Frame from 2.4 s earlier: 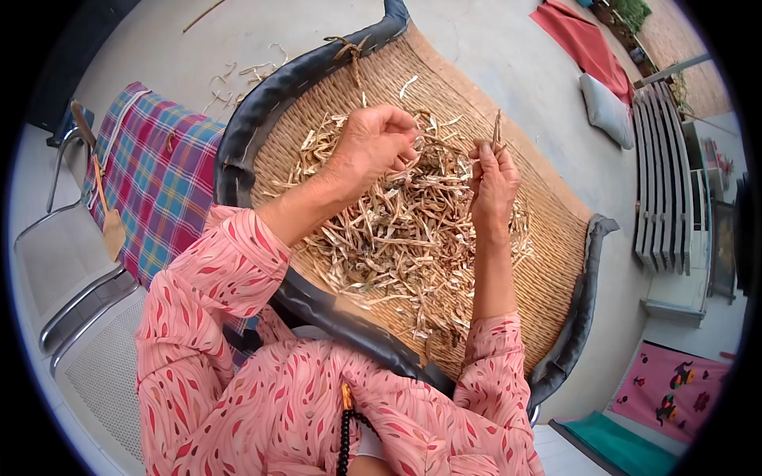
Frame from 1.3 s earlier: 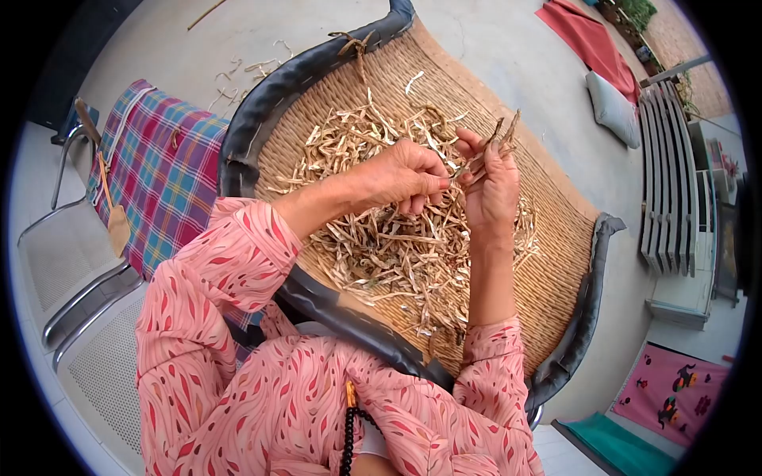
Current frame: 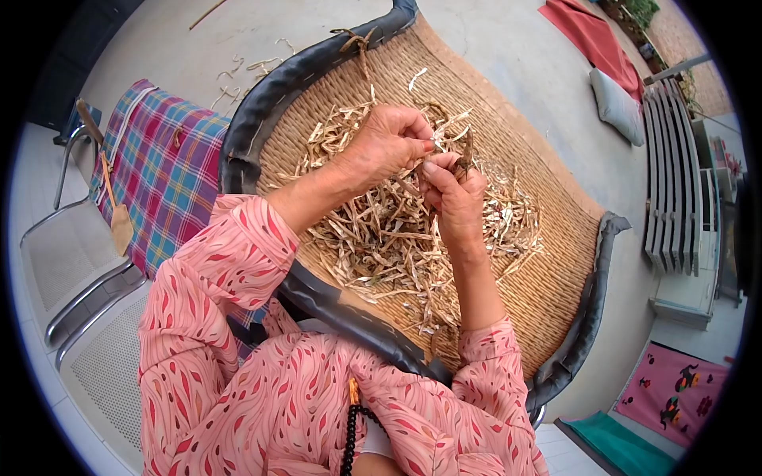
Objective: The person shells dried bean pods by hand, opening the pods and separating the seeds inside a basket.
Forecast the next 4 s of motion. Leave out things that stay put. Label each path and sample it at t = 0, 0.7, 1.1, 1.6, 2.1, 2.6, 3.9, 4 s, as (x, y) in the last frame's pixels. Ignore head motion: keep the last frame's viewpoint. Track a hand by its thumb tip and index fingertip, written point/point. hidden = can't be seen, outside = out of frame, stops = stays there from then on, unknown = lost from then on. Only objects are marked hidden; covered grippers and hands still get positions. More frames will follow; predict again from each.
bunch of brown dried pod husks: (466, 158) (472, 163) (474, 164) (473, 165) (509, 160) (504, 159) (535, 150) (516, 55)
thin dried bean pod: (426, 157) (433, 154) (434, 153) (432, 150) (448, 181) (443, 173) (510, 130) (471, 40)
left hand: (431, 144)/(430, 144) (434, 147)/(434, 145) (442, 139)/(442, 137) (432, 117)/(434, 125) (437, 184)/(438, 181) (437, 172)/(429, 176) (438, 172)/(420, 176) (431, 206)/(414, 202)
right hand: (430, 164)/(426, 166) (436, 164)/(437, 167) (438, 166)/(439, 170) (436, 166)/(437, 169) (473, 154)/(471, 155) (468, 153)/(466, 155) (511, 130)/(509, 135) (489, 44)/(481, 46)

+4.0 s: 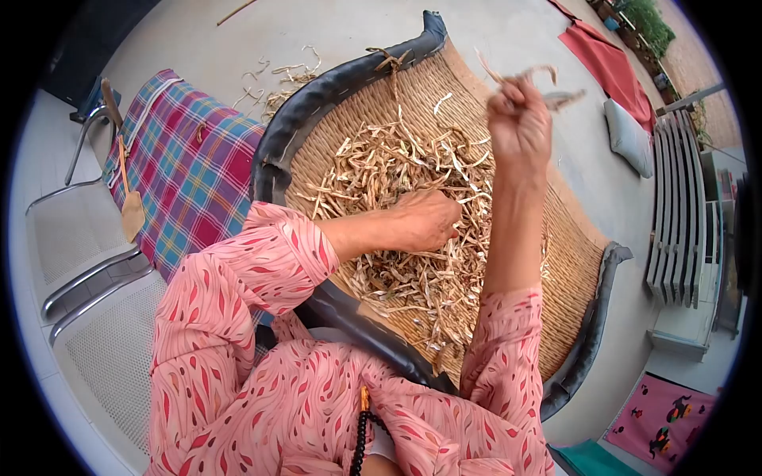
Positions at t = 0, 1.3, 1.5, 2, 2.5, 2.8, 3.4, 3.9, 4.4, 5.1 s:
bunch of brown dried pod husks: (545, 95) (406, 89) outside hidden hidden hidden hidden hidden hidden hidden
pale yellow bean pod: hidden hidden hidden hidden (457, 162) (466, 172) (483, 172) (475, 180) (463, 178) (468, 178)
left hand: (453, 229)/(437, 223) (425, 239)/(421, 241) (419, 237)/(420, 237) (418, 224)/(422, 226) (449, 169)/(439, 177) (464, 166)/(461, 174) (471, 179)/(471, 179) (462, 187)/(460, 187) (454, 168)/(456, 177) (456, 171)/(455, 179)
right hand: (523, 83)/(514, 84) (400, 78)/(400, 85) outside (476, 139)/(479, 143) (488, 143)/(491, 146) (482, 175)/(486, 173) (498, 174)/(493, 170) (483, 179)/(478, 185) (476, 182)/(469, 186) (479, 185)/(472, 182)

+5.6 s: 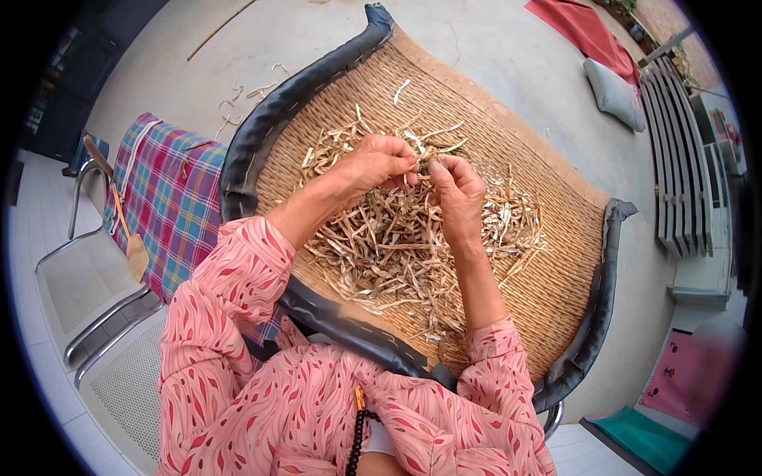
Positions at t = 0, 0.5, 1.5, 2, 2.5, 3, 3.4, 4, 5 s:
pale yellow bean pod: (424, 163) (424, 168) (426, 162) (433, 180) (452, 176) hidden hidden hidden hidden
left hand: (415, 159)/(415, 168) (420, 169)/(416, 180) (417, 156)/(416, 166) (429, 181)/(421, 195) (405, 123)/(400, 125) (440, 177)/(429, 181) (423, 174)/(415, 184) (411, 167)/(414, 165) (425, 174)/(421, 183)
right hand: (434, 164)/(432, 165) (431, 172)/(434, 172) (440, 164)/(429, 162) (451, 162)/(438, 153) (443, 174)/(440, 162) (457, 153)/(451, 153) (442, 154)/(444, 160) (477, 152)/(470, 152) (474, 153)/(463, 156)

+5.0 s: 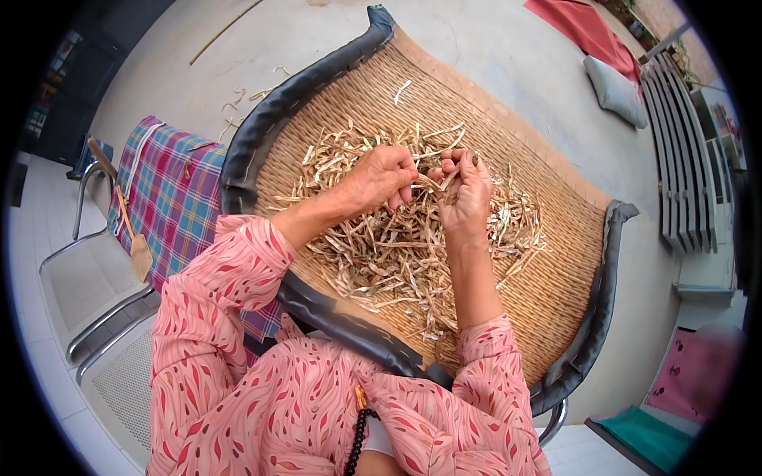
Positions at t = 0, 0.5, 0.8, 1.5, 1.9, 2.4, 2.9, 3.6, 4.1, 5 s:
tan dried bean pod: (433, 182) (429, 198) (420, 171) (413, 179) (435, 175) (422, 164) (473, 151) (467, 161) (435, 170) (432, 173)
dark dried bean pod: hidden hidden hidden hidden hidden hidden (416, 158) (422, 149) (431, 147) (423, 154)
left hand: (418, 173)/(414, 181) (390, 178)/(386, 172) (408, 172)/(398, 173) (408, 185)/(399, 184) (387, 152)/(378, 156) (396, 167)/(388, 167) (394, 195)/(392, 186) (404, 167)/(398, 167) (414, 173)/(407, 171) (409, 155)/(405, 164)
right hand: (468, 151)/(457, 154) (478, 149)/(468, 155) (425, 166)/(424, 172) (417, 177)/(419, 185) (438, 174)/(438, 178) (436, 157)/(420, 173) (496, 144)/(472, 142) (479, 159)/(467, 149) (438, 167)/(433, 161) (436, 170)/(432, 169)

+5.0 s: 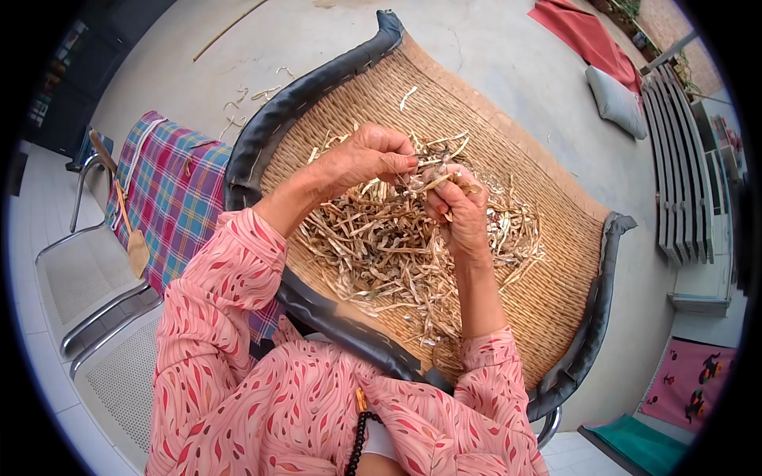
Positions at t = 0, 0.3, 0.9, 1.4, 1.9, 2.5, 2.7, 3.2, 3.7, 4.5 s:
tan dried bean pod: (437, 181) (442, 179) (436, 178) (460, 167) (464, 172) (451, 175) (445, 176) (455, 193) (444, 198) (505, 196)
dark dried bean pod: (429, 162) (431, 163) (433, 155) (447, 161) (442, 158) (437, 160) (443, 150) (457, 169) (450, 171) (505, 147)
left hand: (415, 162)/(410, 171) (416, 167)/(411, 174) (427, 187)/(415, 182) (426, 192)/(422, 189) (414, 170)/(407, 172) (404, 143)/(399, 150) (411, 146)/(406, 152) (421, 161)/(416, 169) (427, 168)/(420, 181) (389, 215)/(382, 210)
right hand: (441, 178)/(437, 176) (443, 182)/(438, 178) (434, 166)/(433, 170) (454, 159)/(450, 164) (458, 152)/(443, 153) (437, 164)/(434, 150) (435, 161)/(430, 146) (472, 161)/(455, 155) (460, 161)/(447, 155) (503, 156)/(498, 157)

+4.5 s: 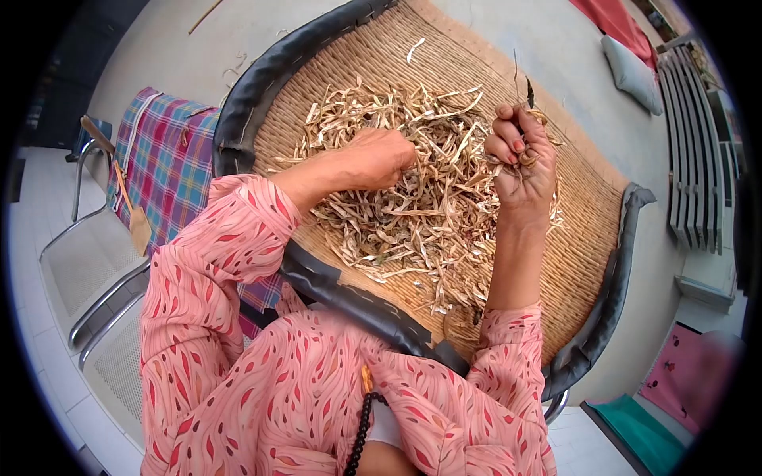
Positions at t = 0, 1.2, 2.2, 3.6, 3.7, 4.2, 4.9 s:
tan dried bean pod: (527, 155) (461, 128) outside hidden hidden hidden hidden
dark dried bean pod: (527, 101) (456, 107) outside hidden hidden hidden hidden
long pale bean pod: hidden hidden hidden (412, 152) (408, 150) (408, 135) (412, 133)
left hand: (397, 173)/(389, 167) (432, 118)/(422, 133) (399, 172)/(403, 171) (399, 115)/(403, 105) (400, 118)/(403, 106) (397, 123)/(406, 113) (399, 114)/(408, 109)
right hand: (526, 111)/(520, 112) (452, 117)/(450, 114) outside (417, 136)/(408, 147) (415, 137)/(407, 146) (420, 135)/(411, 141) (427, 131)/(420, 135)

